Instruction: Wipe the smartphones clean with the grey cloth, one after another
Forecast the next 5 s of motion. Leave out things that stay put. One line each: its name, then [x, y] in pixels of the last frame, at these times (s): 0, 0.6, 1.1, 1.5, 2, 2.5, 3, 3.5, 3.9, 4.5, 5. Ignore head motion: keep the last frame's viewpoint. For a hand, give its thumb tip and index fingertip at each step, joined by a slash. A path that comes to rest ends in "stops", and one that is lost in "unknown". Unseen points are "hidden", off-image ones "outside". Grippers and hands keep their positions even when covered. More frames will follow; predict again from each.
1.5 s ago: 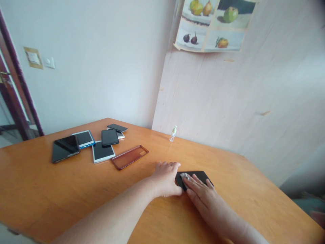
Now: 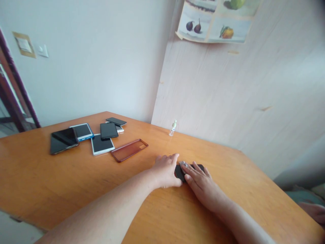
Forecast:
small grey cloth: [183, 165] [180, 169] [185, 167] [195, 166] [201, 165] [206, 175] [204, 171] [204, 171] [201, 171] [188, 166] [189, 170]
left hand: [181, 183]/[179, 156] [182, 183]/[179, 157] [181, 183]/[180, 159] [181, 184]/[180, 162] [177, 180]/[179, 164] [179, 179]/[176, 166] [179, 178]/[177, 166] [178, 178]/[177, 166] [178, 177]/[177, 165] [178, 177]/[177, 166] [174, 176]/[176, 162]
right hand: [188, 176]/[183, 166] [185, 182]/[179, 168] [188, 181]/[184, 167] [195, 179]/[191, 168] [203, 172]/[198, 163] [208, 179]/[205, 184] [207, 177]/[202, 180] [206, 177]/[203, 181] [207, 172]/[206, 172] [192, 180]/[185, 172] [188, 187]/[184, 175]

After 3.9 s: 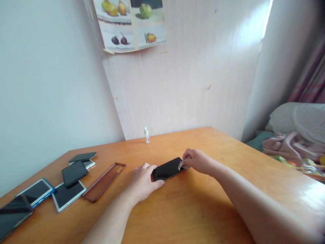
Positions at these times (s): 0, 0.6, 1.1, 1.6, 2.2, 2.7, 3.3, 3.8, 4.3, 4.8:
small grey cloth: [181, 164] [167, 167] [168, 170] [168, 171] [162, 175] [161, 176] [163, 171] [165, 171] [168, 167] [164, 174]
left hand: [162, 182]/[159, 171] [162, 182]/[159, 171] [158, 183]/[157, 168] [161, 183]/[158, 169] [160, 183]/[159, 170] [160, 183]/[158, 170] [160, 184]/[159, 170] [165, 184]/[160, 172] [166, 185]/[160, 175] [168, 187]/[161, 175]
right hand: [185, 163]/[185, 163] [173, 178]/[166, 174] [171, 187]/[166, 177] [170, 186]/[165, 175] [168, 187]/[161, 175] [167, 188]/[160, 175] [170, 183]/[163, 173] [170, 182]/[164, 171] [173, 176]/[167, 168] [172, 185]/[165, 175]

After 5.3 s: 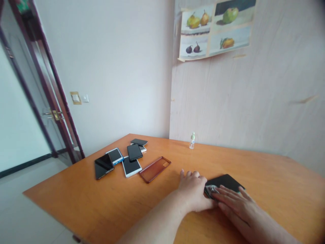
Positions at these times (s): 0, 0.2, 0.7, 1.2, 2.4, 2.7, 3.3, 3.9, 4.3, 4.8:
black smartphone: [223, 186] [221, 188] [219, 188] [218, 188] [230, 197] [230, 197] [227, 201] [231, 199] [232, 205] [232, 205]
small grey cloth: [211, 190] [237, 181] [230, 180] [228, 177] [219, 177] [218, 178] [218, 178] [241, 181] [232, 188] [230, 182]
left hand: [220, 207]/[207, 187] [220, 209]/[207, 187] [218, 207]/[207, 188] [216, 205]/[208, 185] [215, 205]/[212, 183] [216, 198]/[212, 188] [229, 228]/[213, 199] [235, 228]/[214, 196] [229, 195]/[226, 189] [225, 191]/[219, 187]
right hand: [224, 205]/[213, 192] [236, 194]/[231, 183] [231, 195]/[225, 183] [228, 189]/[222, 178] [235, 183]/[226, 180] [240, 187]/[238, 177] [235, 187]/[234, 176] [241, 175]/[241, 178] [240, 181]/[237, 180] [231, 186]/[228, 189]

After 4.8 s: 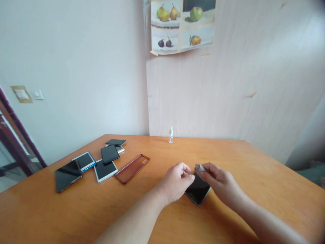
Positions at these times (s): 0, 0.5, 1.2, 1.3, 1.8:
black smartphone: [199, 188] [201, 185] [199, 176] stops
small grey cloth: [200, 169] [209, 168] [217, 162] [217, 162] [215, 161]
left hand: [195, 178]/[191, 175] [204, 210]/[187, 185] [190, 193]/[192, 174] [189, 192]/[192, 173] [189, 188]/[190, 176]
right hand: [200, 172]/[199, 175] [209, 167]/[210, 172] [217, 159]/[214, 162] [217, 159]/[213, 161] [212, 160]/[213, 164]

